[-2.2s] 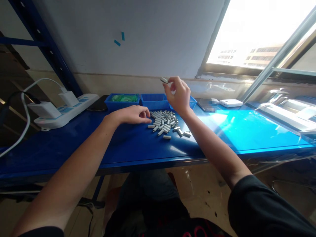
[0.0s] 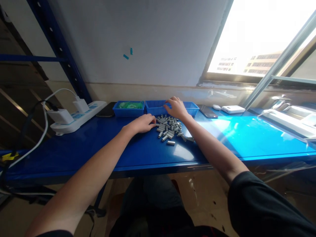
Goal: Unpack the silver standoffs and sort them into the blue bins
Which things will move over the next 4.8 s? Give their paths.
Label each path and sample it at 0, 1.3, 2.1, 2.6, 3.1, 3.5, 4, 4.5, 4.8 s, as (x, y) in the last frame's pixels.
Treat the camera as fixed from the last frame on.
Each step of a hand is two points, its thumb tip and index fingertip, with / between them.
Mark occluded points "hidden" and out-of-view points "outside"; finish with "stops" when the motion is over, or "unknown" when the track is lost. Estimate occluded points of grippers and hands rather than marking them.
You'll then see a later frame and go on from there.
silver standoff: hidden hidden hidden (155, 116) (162, 101) hidden hidden hidden hidden
left hand: (156, 126)/(155, 125) (149, 112)/(154, 112) (153, 123)/(155, 121) (153, 115)/(154, 112) (155, 118)/(155, 114) (153, 119)/(151, 118) (163, 122)/(163, 117) (168, 124)/(168, 123) (163, 123)/(162, 120)
right hand: (165, 105)/(165, 102) (166, 120)/(166, 120) (164, 124)/(164, 122) (162, 103)/(161, 101) (163, 104)/(163, 101) (155, 119)/(153, 115) (167, 103)/(167, 101) (173, 122)/(171, 119) (164, 126)/(162, 120)

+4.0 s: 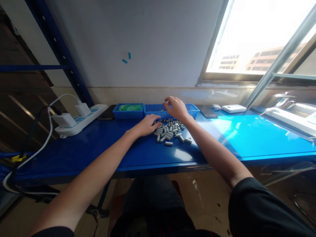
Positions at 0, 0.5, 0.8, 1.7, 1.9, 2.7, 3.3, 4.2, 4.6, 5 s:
left hand: (161, 122)/(161, 118) (166, 124)/(167, 124) (161, 124)/(161, 121) (155, 124)/(157, 125) (153, 124)/(155, 124) (158, 117)/(157, 119) (156, 120)/(155, 115) (155, 126)/(155, 126) (150, 125)/(147, 123) (152, 122)/(149, 124)
right hand: (165, 104)/(165, 102) (171, 122)/(169, 120) (163, 127)/(161, 121) (161, 119)/(156, 119) (172, 104)/(169, 103) (158, 117)/(157, 116) (159, 118)/(158, 115) (159, 124)/(157, 122) (159, 125)/(158, 127) (175, 104)/(175, 100)

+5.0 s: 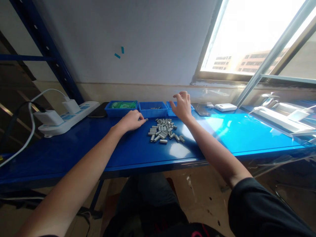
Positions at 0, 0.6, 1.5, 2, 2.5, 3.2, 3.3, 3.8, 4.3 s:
silver standoff: (146, 120) (149, 102) hidden hidden hidden hidden hidden hidden hidden
left hand: (146, 120)/(143, 123) (147, 110)/(146, 110) (154, 121)/(157, 117) (155, 114)/(151, 119) (156, 120)/(159, 119) (151, 123)/(153, 122) (152, 125)/(154, 123) (153, 125)/(154, 124) (153, 118)/(152, 121)
right hand: (170, 102)/(170, 98) (152, 106)/(150, 105) (159, 106)/(159, 101) (151, 118)/(149, 116) (175, 100)/(173, 96) (156, 122)/(155, 124) (156, 121)/(156, 124) (157, 117)/(155, 117) (154, 117)/(152, 114)

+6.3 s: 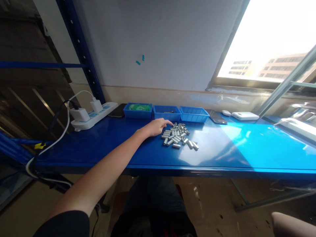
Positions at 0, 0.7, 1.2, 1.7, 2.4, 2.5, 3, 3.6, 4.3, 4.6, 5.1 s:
silver standoff: hidden hidden hidden hidden hidden hidden (165, 136) (169, 112) hidden hidden hidden
left hand: (165, 126)/(172, 126) (168, 128)/(173, 128) (165, 126)/(165, 127) (164, 125)/(165, 126) (163, 129)/(162, 128) (164, 125)/(162, 125) (169, 131)/(165, 127) (164, 123)/(159, 123) (160, 125)/(159, 127) (164, 136)/(163, 134) (167, 119)/(162, 122)

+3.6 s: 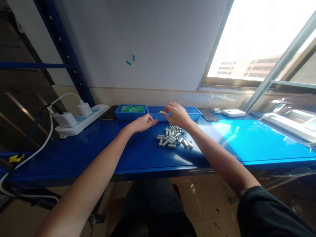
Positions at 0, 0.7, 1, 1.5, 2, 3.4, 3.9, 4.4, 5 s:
silver standoff: hidden hidden hidden hidden hidden (163, 105) (165, 113) (169, 113) hidden
left hand: (158, 123)/(153, 124) (154, 126)/(153, 128) (159, 137)/(158, 135) (161, 119)/(156, 123) (163, 143)/(162, 138) (160, 108)/(160, 106) (163, 117)/(165, 115) (165, 112)/(166, 111) (186, 97)/(183, 97)
right hand: (163, 114)/(163, 113) (160, 135)/(162, 134) (163, 112)/(163, 111) (160, 121)/(157, 120) (171, 109)/(172, 105) (169, 114)/(167, 113) (168, 119)/(168, 118) (171, 110)/(173, 107) (173, 127)/(169, 128)

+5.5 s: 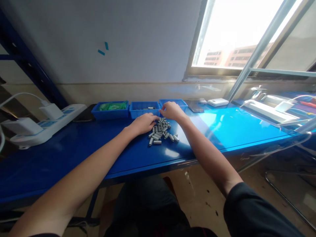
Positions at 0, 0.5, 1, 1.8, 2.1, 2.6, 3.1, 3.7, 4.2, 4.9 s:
left hand: (155, 123)/(159, 122) (153, 121)/(152, 122) (153, 115)/(153, 116) (144, 112)/(144, 107) (146, 113)/(147, 109) (145, 115)/(147, 108) (147, 120)/(152, 118) (149, 145)/(150, 142) (145, 136)/(148, 134) (141, 116)/(140, 117)
right hand: (161, 111)/(162, 112) (157, 119)/(156, 119) (165, 96)/(166, 97) (157, 118)/(159, 120) (153, 117)/(152, 118) (150, 119)/(152, 125) (148, 122)/(148, 124) (146, 119)/(146, 122) (146, 116)/(145, 121) (145, 118)/(144, 117)

